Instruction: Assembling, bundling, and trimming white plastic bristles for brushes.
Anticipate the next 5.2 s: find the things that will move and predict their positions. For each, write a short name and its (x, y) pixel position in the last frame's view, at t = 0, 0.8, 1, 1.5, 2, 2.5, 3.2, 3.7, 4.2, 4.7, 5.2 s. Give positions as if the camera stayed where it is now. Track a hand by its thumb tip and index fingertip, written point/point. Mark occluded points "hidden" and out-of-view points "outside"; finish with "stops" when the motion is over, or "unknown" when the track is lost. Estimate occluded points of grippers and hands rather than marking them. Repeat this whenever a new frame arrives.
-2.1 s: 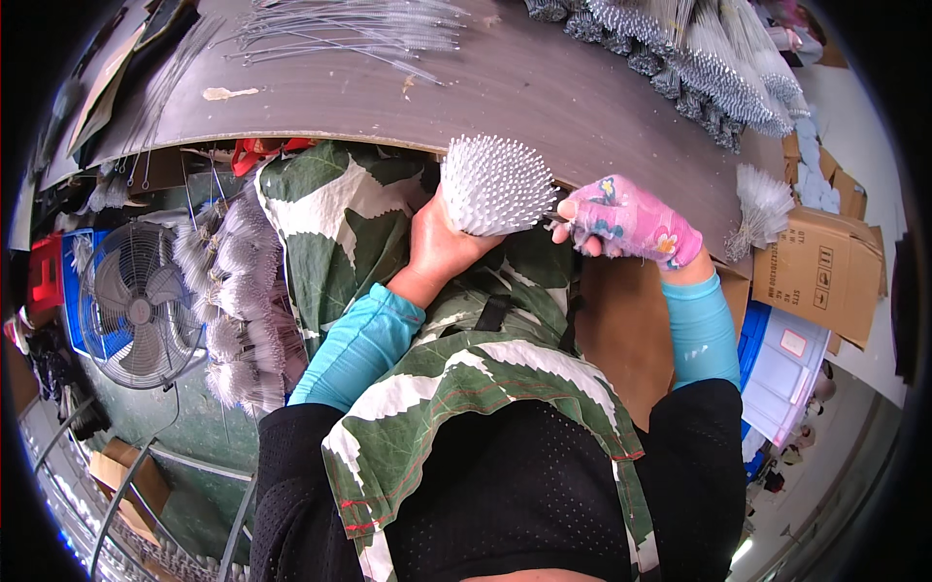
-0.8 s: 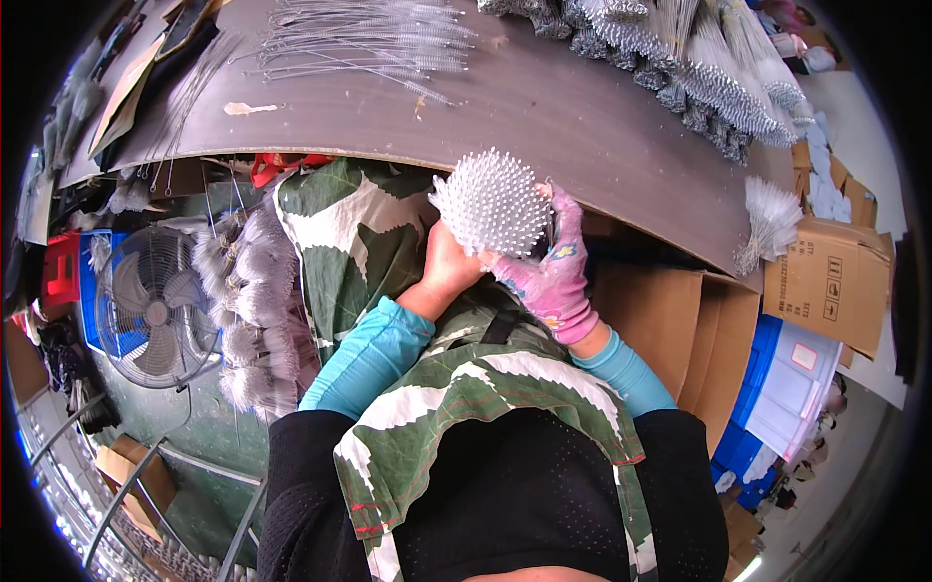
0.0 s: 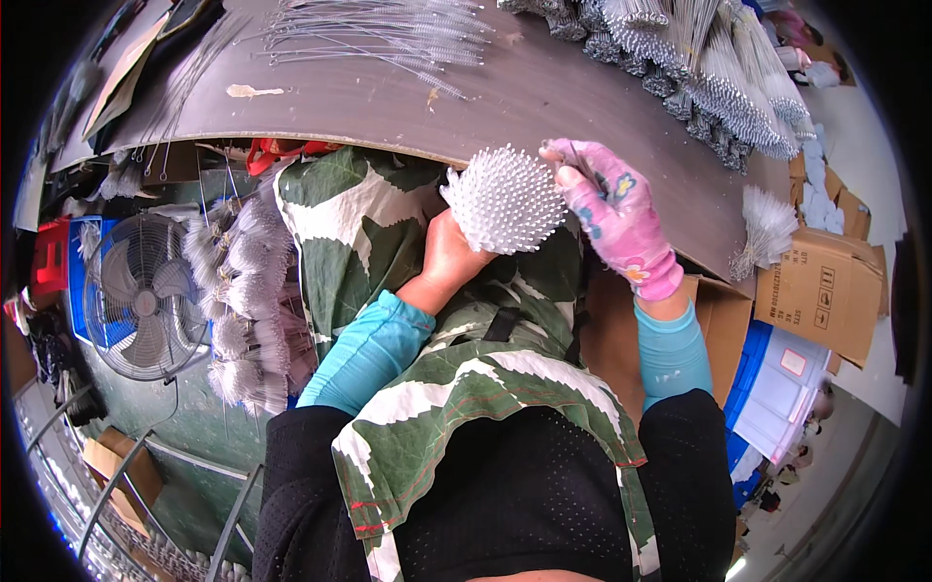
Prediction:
bundle of white-bristled wire brushes: (502, 202) (499, 206) (500, 206) (504, 207) (502, 208) (501, 207) (504, 208) (502, 204) (510, 208) (514, 209) (519, 221)
small blue-handled scissors: (588, 175) (583, 218) (576, 216) (586, 218) (578, 222) (579, 212) (577, 221) (595, 173) (577, 202) (592, 202) (571, 241)
right hand: (564, 178)/(556, 159) (579, 209)/(589, 235) (571, 208)/(583, 233) (585, 209)/(591, 235) (576, 215)/(589, 240) (576, 204)/(591, 230) (571, 212)/(590, 235) (568, 188)/(562, 176) (546, 217)/(548, 171) (569, 209)/(568, 181) (570, 233)/(569, 254)

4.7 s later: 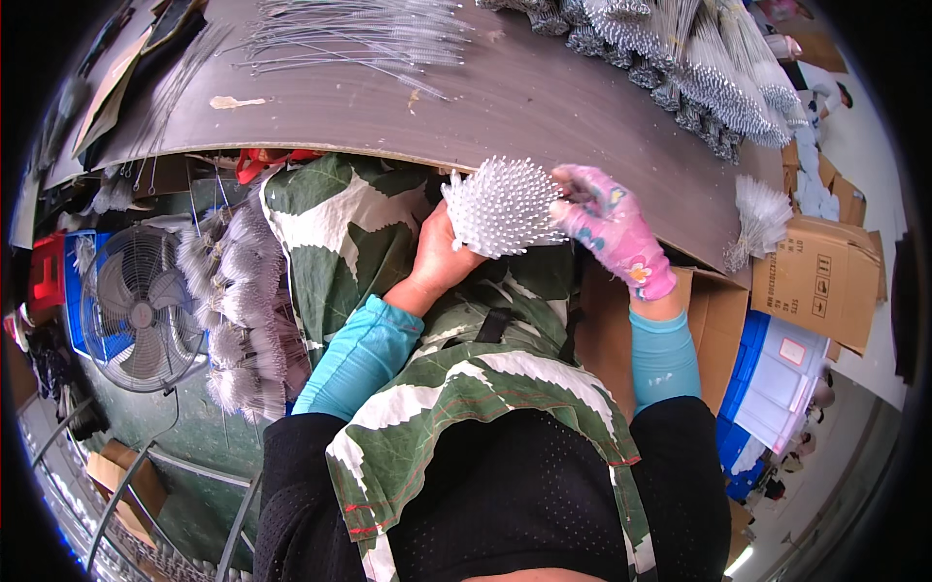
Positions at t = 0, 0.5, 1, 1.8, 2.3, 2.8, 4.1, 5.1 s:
small blue-handled scissors: (581, 198) (560, 239) (556, 240) (568, 234) (555, 235) (554, 233) (582, 212) (578, 177)
right hand: (557, 206)/(556, 178) (558, 231)/(558, 252) (548, 225)/(557, 251) (561, 227)/(564, 231) (545, 220)/(557, 238) (543, 222)/(561, 236) (561, 235)/(556, 192) (560, 174)/(550, 165)

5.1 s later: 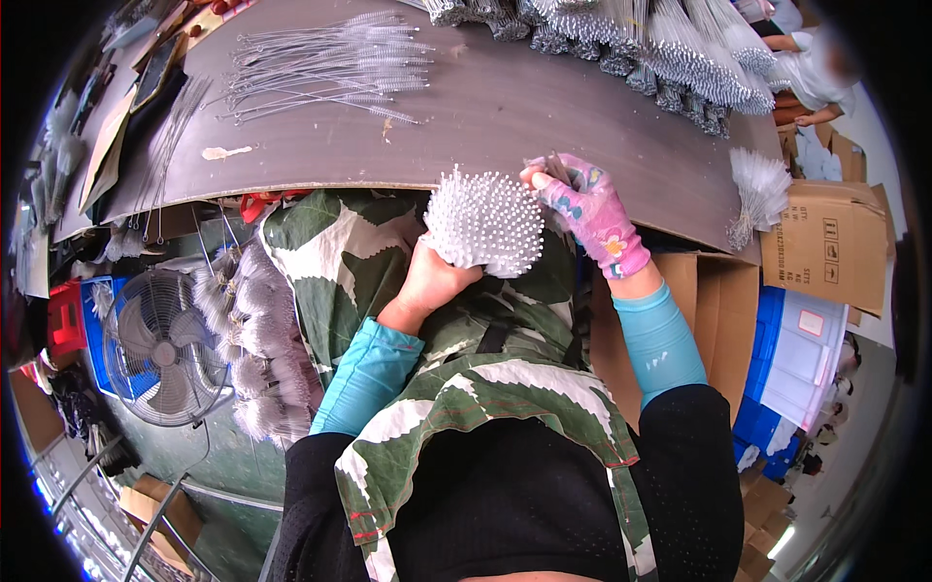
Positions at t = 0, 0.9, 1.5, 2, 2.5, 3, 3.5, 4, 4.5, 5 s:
bundle of white-bristled wire brushes: (484, 226) (459, 226) (461, 233) (446, 226) (452, 224) (456, 212) (460, 211) (454, 216) (459, 216) (476, 204)
small blue-handled scissors: (559, 178) (557, 194) (548, 199) (744, 73) (532, 122) (545, 228) (536, 233) (536, 240) (537, 239) (571, 227)
left hand: (484, 260)/(483, 215) (457, 279)/(472, 203) (475, 284)/(482, 206) (452, 284)/(461, 234) (462, 281)/(451, 229) (481, 256)/(457, 200) (480, 237)/(481, 200) (466, 227)/(454, 195) (464, 225)/(457, 195) (492, 230)/(483, 195)
right hand: (540, 177)/(530, 170) (525, 196)/(519, 180) (517, 202)/(509, 192) (761, 18)/(741, 17) (513, 83)/(502, 79) (502, 264)/(510, 182) (490, 250)/(507, 188) (492, 254)/(509, 208) (510, 243)/(517, 211) (541, 230)/(548, 205)

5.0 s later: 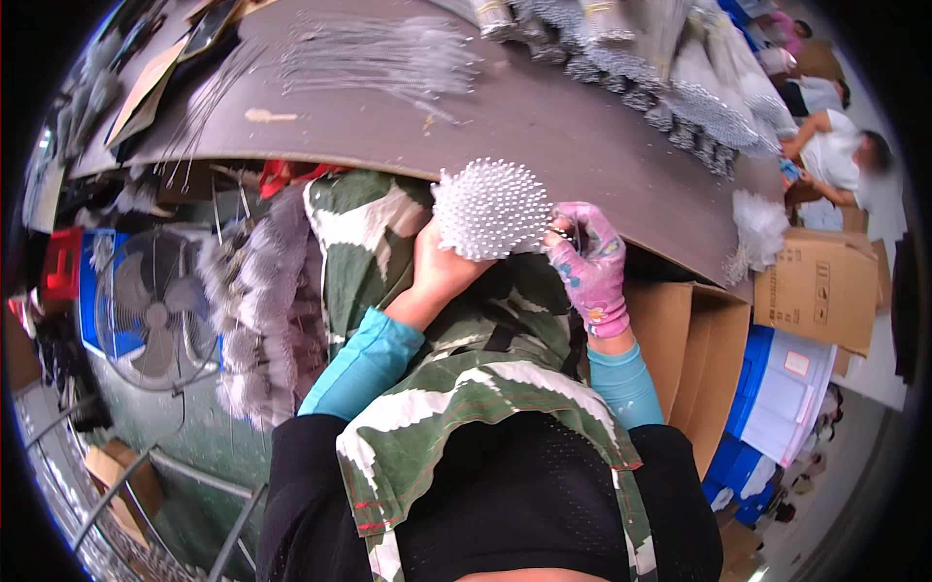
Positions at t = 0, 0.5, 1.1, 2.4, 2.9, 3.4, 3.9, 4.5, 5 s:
bundle of white-bristled wire brushes: (489, 212) (518, 236) (507, 230) (523, 245) (526, 249) (529, 249) (533, 245) (547, 258) (549, 260)
small blue-handled scissors: (577, 239) (590, 208) (602, 224) (612, 224) (621, 224) (621, 220) (628, 233) (632, 229) (630, 221)
left hand: (501, 238)/(497, 205) (523, 265)/(522, 224) (518, 260)/(519, 233) (521, 241)/(537, 235) (522, 240)/(540, 238) (539, 276)/(544, 240) (535, 267)/(543, 241) (553, 279)/(561, 258) (551, 283)/(563, 259)
right hand: (549, 239)/(557, 217) (569, 200)/(572, 179) (590, 215)/(591, 202) (588, 201)/(595, 187) (586, 212)/(595, 207) (585, 212)/(597, 202) (594, 226)/(602, 208) (602, 223)/(609, 208) (595, 227)/(602, 217)

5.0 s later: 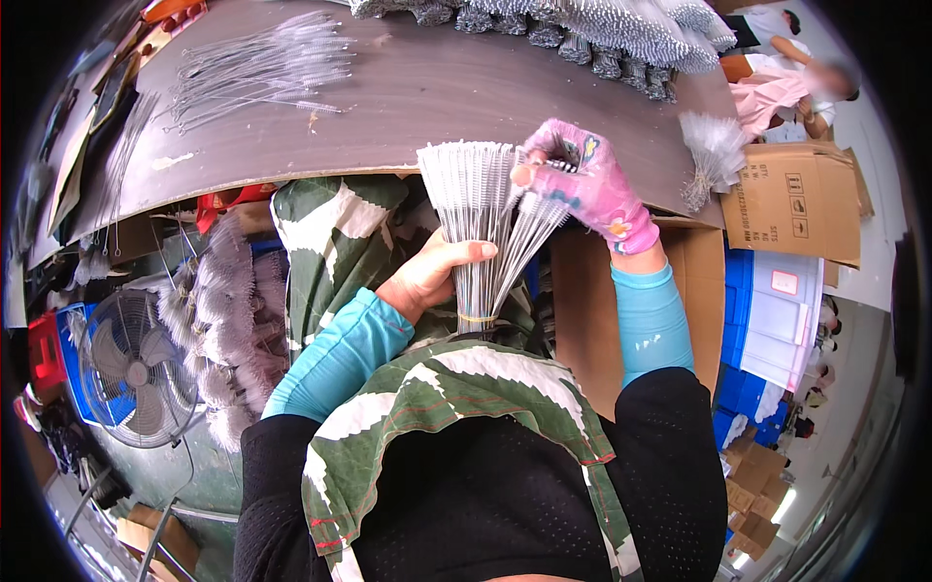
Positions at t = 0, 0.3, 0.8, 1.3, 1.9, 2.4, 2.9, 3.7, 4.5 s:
bundle of white-bristled wire brushes: (482, 224) (476, 225) (479, 226) (477, 225) (471, 225) (508, 226) (497, 244) (501, 242) (502, 227)
small blue-handled scissors: (564, 163) (585, 167) (561, 167) (553, 164) hidden hidden (549, 160) (547, 154) (620, 154)
left hand: (490, 248)/(504, 219) (476, 245)/(496, 222) (480, 244)/(500, 219) (486, 243)/(501, 220) (471, 242)/(482, 220) (522, 257)/(535, 226) (477, 256)/(499, 232) (489, 253)/(506, 231) (504, 245)/(517, 223)
right hand: (522, 177)/(530, 165) (553, 180)/(553, 156) (536, 188)/(522, 151) (526, 183)/(514, 152) (580, 187)/(588, 182) (480, 65)/(481, 69) (522, 167)/(507, 157) (513, 171)/(499, 151) (643, 98)/(623, 88)

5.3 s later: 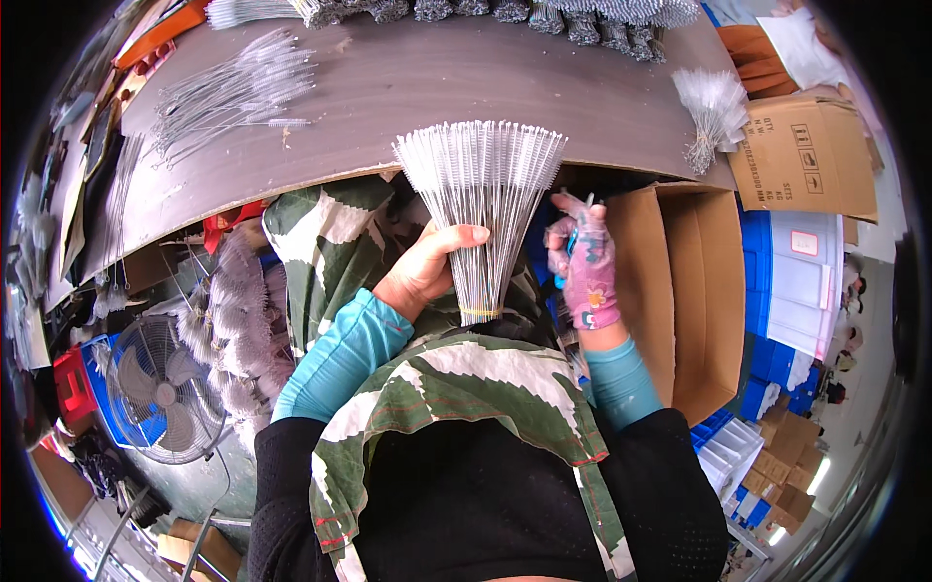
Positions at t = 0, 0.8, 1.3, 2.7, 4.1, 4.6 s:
small blue-handled scissors: (574, 240) (553, 223) hidden (613, 165) (521, 106) (520, 117)
left hand: (482, 232)/(502, 206) (484, 233)/(506, 210) (487, 235)/(506, 209) (484, 233)/(509, 209) (451, 222)/(484, 198) (470, 230)/(491, 201)
right hand: (586, 204)/(554, 199) (523, 207)/(543, 190) (559, 193)/(555, 184) (619, 116)/(593, 120) (503, 147)/(504, 129) (491, 157)/(510, 142)

